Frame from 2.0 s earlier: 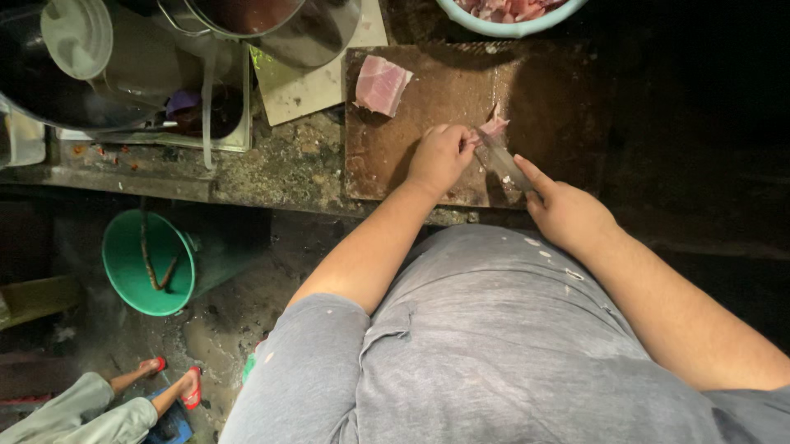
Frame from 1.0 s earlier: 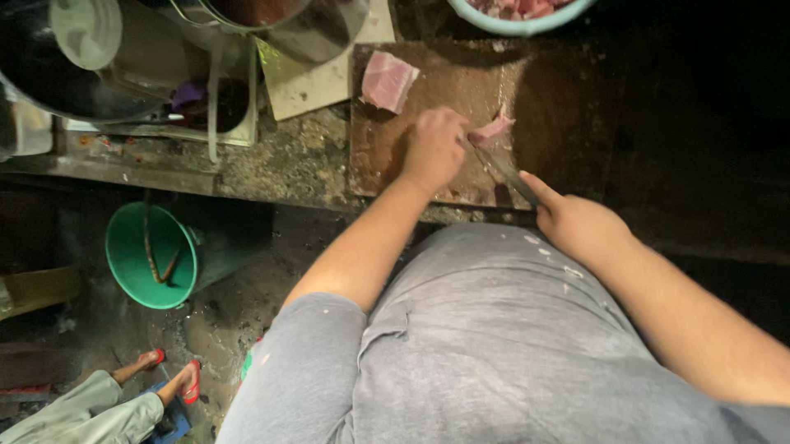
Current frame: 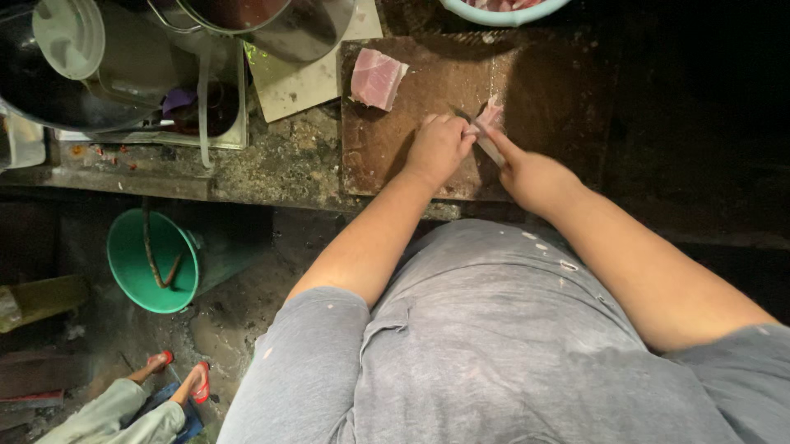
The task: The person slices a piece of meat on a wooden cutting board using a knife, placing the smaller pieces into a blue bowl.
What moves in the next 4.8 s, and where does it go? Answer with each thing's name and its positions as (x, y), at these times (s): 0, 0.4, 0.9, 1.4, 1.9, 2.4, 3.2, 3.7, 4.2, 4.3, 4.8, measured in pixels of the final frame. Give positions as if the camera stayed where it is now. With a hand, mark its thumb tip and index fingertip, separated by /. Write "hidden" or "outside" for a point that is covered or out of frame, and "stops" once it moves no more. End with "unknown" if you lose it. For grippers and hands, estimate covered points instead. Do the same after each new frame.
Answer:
knife with blue handle: (490, 147) (532, 177) (520, 160) (498, 139) (533, 183) (524, 156) (542, 189) (545, 185) stops
small ragged strip of meat: (486, 117) (490, 118) (492, 125) (488, 124) (492, 121) (492, 122) (466, 124) (499, 101) (469, 77) (474, 21) hidden
left hand: (472, 137)/(465, 133) (481, 130)/(478, 116) (478, 132)/(474, 127) (479, 134)/(477, 128) (465, 127)/(473, 110) (486, 132)/(486, 126) (446, 114)/(439, 94) (508, 119)/(517, 111) (477, 76)/(484, 63) (483, 18)/(482, 16) (475, 129)/(482, 112)
right hand: (508, 172)/(492, 125) (549, 208)/(543, 159) (537, 194)/(526, 146) (514, 169)/(503, 119) (554, 214)/(540, 170) (545, 192)/(533, 145) (558, 219)/(544, 174) (561, 216)/(549, 169) (559, 216)/(546, 168) (562, 215)/(548, 169) (565, 213)/(557, 170)

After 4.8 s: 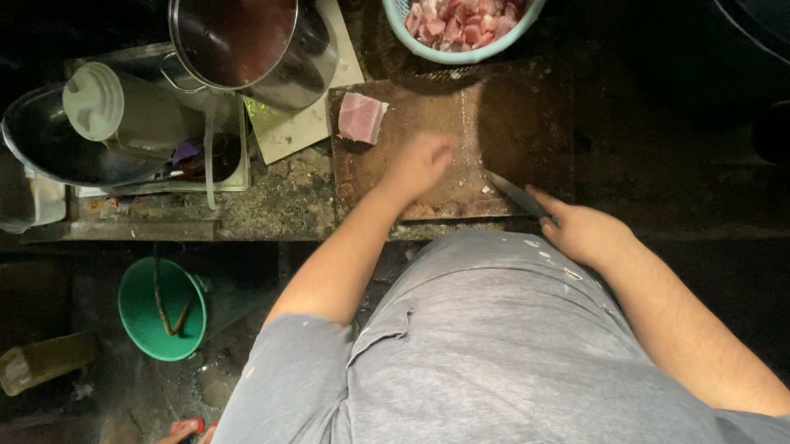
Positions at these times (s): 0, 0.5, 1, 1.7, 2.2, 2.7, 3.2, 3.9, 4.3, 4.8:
knife with blue handle: (522, 199) (521, 179) (519, 179) (526, 185) (527, 186) (529, 173) (521, 172) (527, 178) (512, 166) (473, 167)
pork block with white skin: (360, 118) (373, 109) (443, 141) (444, 140) (446, 141) (450, 154) (451, 156) (430, 161) (438, 159) (446, 157)
left hand: (450, 155)/(455, 140) (394, 118)/(355, 76) (451, 153)/(437, 117) (428, 115)/(446, 114) (459, 153)/(438, 122) (453, 187)/(440, 129) (455, 180)/(451, 135) (445, 163)/(413, 127) (456, 176)/(429, 127) (465, 179)/(433, 140)
right hand: (542, 225)/(530, 186) (535, 211)/(545, 189) (536, 212)/(543, 190) (540, 216)/(547, 194) (541, 217)/(547, 194) (537, 206)/(547, 188) (534, 209)/(545, 191) (538, 211)/(547, 192) (525, 202)/(536, 183) (492, 199)/(504, 195)

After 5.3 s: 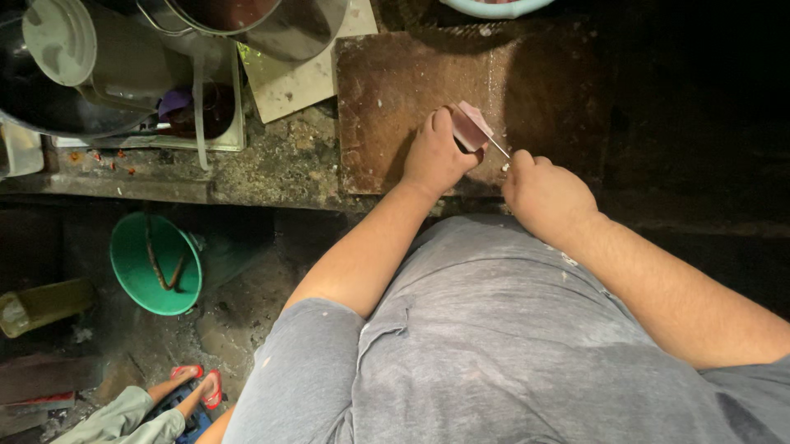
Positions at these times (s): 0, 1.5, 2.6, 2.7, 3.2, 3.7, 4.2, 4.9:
knife with blue handle: (496, 146) (490, 135) (496, 153) (496, 155) (494, 150) (523, 174) (564, 176) (567, 162)
pork block with white skin: (470, 126) (479, 125) (476, 129) (476, 132) (471, 128) (454, 71) (399, 70) (399, 84)
left hand: (483, 151)/(452, 116) (478, 152)/(452, 118) (478, 154)/(455, 116) (479, 157)/(453, 119) (477, 156)/(449, 123) (444, 105)/(450, 52) (436, 102)/(448, 63) (468, 128)/(498, 103)
right hand: (511, 183)/(526, 176) (505, 160)/(515, 159) (493, 162)/(492, 129) (509, 183)/(519, 177) (514, 178)/(518, 174) (550, 206)/(562, 202) (580, 210)/(592, 211) (576, 195)/(590, 195)

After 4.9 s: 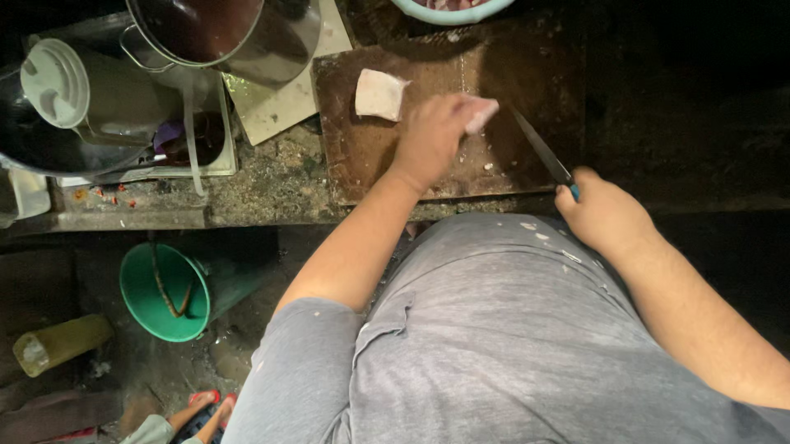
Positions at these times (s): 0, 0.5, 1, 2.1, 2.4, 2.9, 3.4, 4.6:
knife with blue handle: (548, 157) (501, 139) (488, 141) (508, 154) (524, 151) (488, 153) (484, 155) (499, 162)
pale pink strip of meat: hidden hidden (461, 136) (434, 103) (471, 143) (467, 126) (468, 127) (473, 128)
dark red strip of meat: hidden hidden (480, 115) (480, 115) (497, 103) (500, 95) stops
left hand: (449, 132)/(475, 105) (469, 151)/(454, 117) (472, 150)/(455, 116) (452, 114)/(427, 83) (451, 162)/(475, 126) (450, 141)/(447, 134) (448, 141)/(447, 137) (465, 146)/(458, 143)
right hand: (560, 188)/(575, 187) (518, 168)/(531, 173) (506, 173)/(520, 175) (535, 186)/(547, 189) (542, 177)/(554, 181) (513, 186)/(497, 144) (510, 186)/(494, 146) (527, 196)/(509, 154)

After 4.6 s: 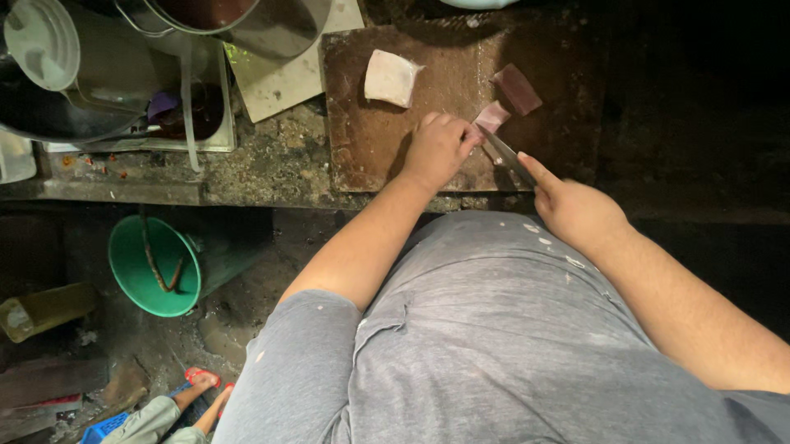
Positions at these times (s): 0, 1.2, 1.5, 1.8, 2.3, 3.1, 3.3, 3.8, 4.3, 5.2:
knife with blue handle: (512, 159) (529, 152) (510, 152) (507, 149) (501, 148) (512, 146) (513, 143) (513, 143) (527, 146) (540, 171)
pale pink strip of meat: (486, 121) (488, 121) (481, 120) (483, 119) (478, 112) (488, 117) (491, 116) (492, 113) (492, 119) (476, 108)
left hand: (476, 139)/(469, 135) (487, 141)/(478, 124) (469, 134)/(465, 125) (470, 131)/(467, 124) (456, 113)/(454, 105) (477, 126)/(471, 124) (480, 126)/(474, 122) (481, 125)/(473, 123) (496, 138)/(487, 116) (451, 120)/(471, 94)
right hand: (538, 196)/(523, 151) (551, 195)/(542, 146) (538, 194)/(523, 147) (534, 184)/(518, 138) (543, 196)/(523, 149) (534, 187)/(524, 141) (535, 185)/(526, 137) (531, 177)/(518, 127) (549, 190)/(541, 143) (563, 207)/(550, 163)

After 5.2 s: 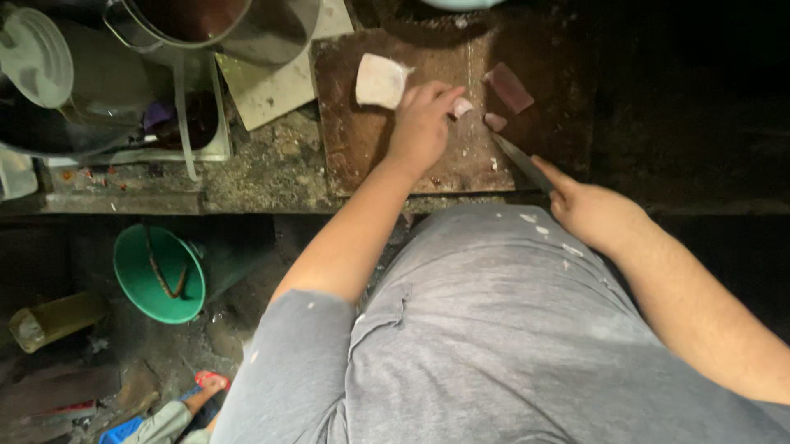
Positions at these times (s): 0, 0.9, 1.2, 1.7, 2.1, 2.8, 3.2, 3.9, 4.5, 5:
knife with blue handle: (528, 166) (566, 160) (568, 163) (550, 161) (501, 134) (500, 160) (544, 126) (486, 130) stops
pale pink strip of meat: (462, 109) (482, 128) (475, 124) (467, 119) (433, 19) hidden hidden hidden hidden hidden
dark red strip of meat: (509, 88) (509, 88) (509, 88) (509, 88) (509, 88) (509, 92) (458, 96) (461, 107) stops
left hand: (437, 121)/(456, 95) (480, 141)/(488, 131) (479, 142)/(491, 128) (465, 126)/(472, 114) (438, 19)/(437, 5) (502, 94)/(503, 93) (455, 114)/(458, 85) (451, 119)/(446, 112) (451, 121)/(448, 117) (452, 125)/(450, 119)
right hand: (552, 201)/(537, 158) (585, 197)/(579, 152) (587, 198)/(580, 154) (573, 194)/(565, 151) (524, 165)/(527, 142) (522, 183)/(519, 156) (558, 163)/(571, 152) (505, 154)/(522, 159) stops

